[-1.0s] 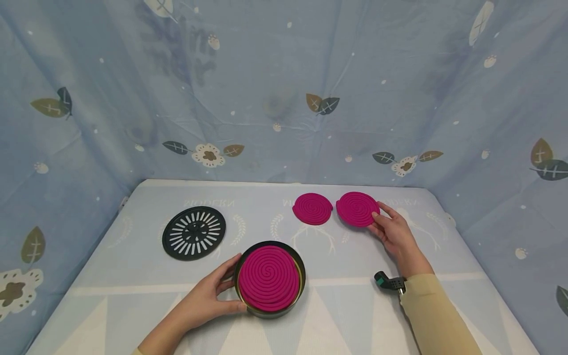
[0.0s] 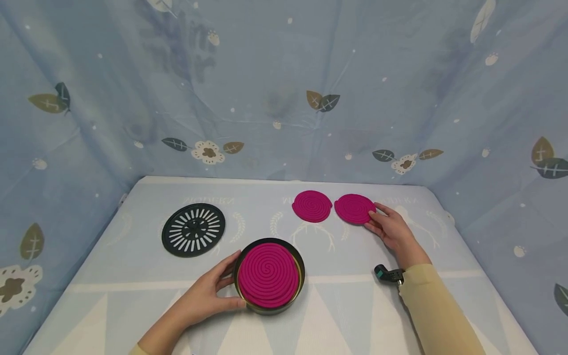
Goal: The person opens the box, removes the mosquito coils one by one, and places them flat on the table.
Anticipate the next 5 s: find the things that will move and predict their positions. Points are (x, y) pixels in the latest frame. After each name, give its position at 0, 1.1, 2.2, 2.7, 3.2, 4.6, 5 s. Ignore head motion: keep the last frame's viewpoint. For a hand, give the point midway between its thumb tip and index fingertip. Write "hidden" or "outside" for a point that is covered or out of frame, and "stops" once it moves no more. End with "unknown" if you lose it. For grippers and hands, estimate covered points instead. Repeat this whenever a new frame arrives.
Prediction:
right hand: (372, 207) (372, 209) (382, 209) (380, 209) (381, 210) (341, 225) (327, 229)

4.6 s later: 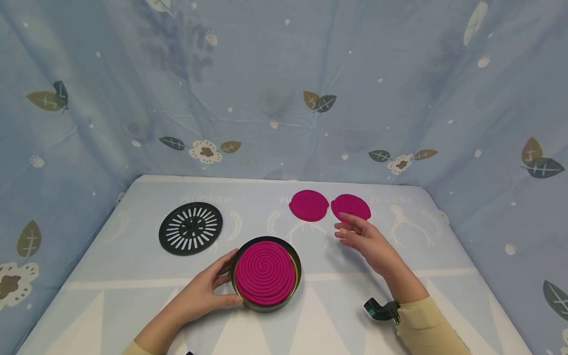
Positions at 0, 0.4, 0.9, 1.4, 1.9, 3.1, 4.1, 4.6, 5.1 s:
right hand: (337, 224) (324, 227) (309, 231) (296, 235) (284, 240) (274, 245) (277, 247) (280, 251) (279, 255)

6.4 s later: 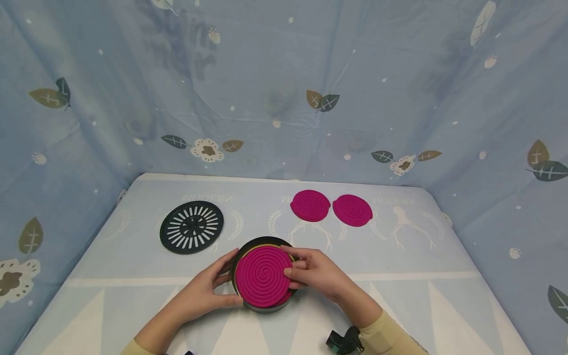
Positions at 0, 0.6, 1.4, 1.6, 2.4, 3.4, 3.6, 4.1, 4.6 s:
magenta spiral mosquito coil: (264, 275) (272, 267) (299, 248) (307, 244) (328, 233) (354, 218) (360, 218) (374, 214) (384, 213)
right hand: (280, 261) (289, 254) (317, 240) (324, 237) (346, 228) (371, 218) (376, 217) (391, 216) (401, 215)

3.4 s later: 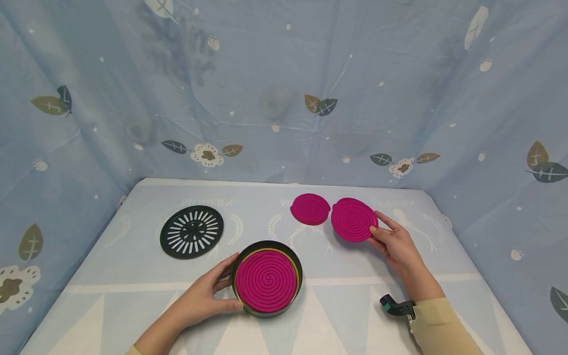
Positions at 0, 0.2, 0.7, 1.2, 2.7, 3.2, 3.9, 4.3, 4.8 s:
magenta spiral mosquito coil: (354, 221) (360, 220) (373, 217) (384, 215) (395, 217) stops
right hand: (371, 220) (376, 219) (390, 218) (401, 217) (413, 219) (413, 221) (415, 220) stops

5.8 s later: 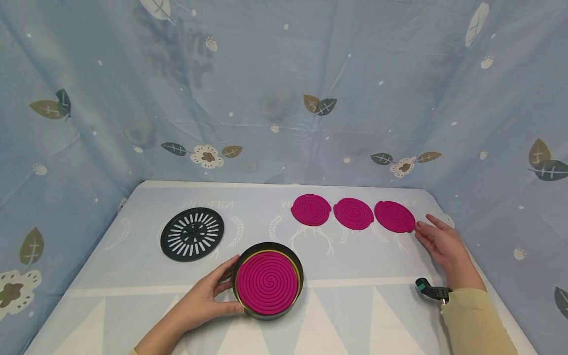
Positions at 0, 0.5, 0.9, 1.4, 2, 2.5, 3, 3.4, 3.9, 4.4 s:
right hand: (423, 219) (423, 219) (424, 219) (417, 222) (391, 235) (366, 245) (336, 260) (318, 272) (307, 270) (299, 260)

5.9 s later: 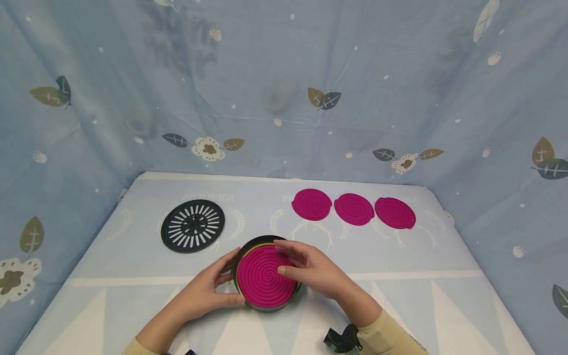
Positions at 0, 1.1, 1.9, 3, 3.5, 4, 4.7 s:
magenta spiral mosquito coil: (267, 276) (267, 276) (267, 276) (266, 276) (267, 271) (280, 261) (295, 246)
right hand: (275, 257) (276, 254) (280, 251) (278, 263) (283, 258) (296, 250) (313, 240)

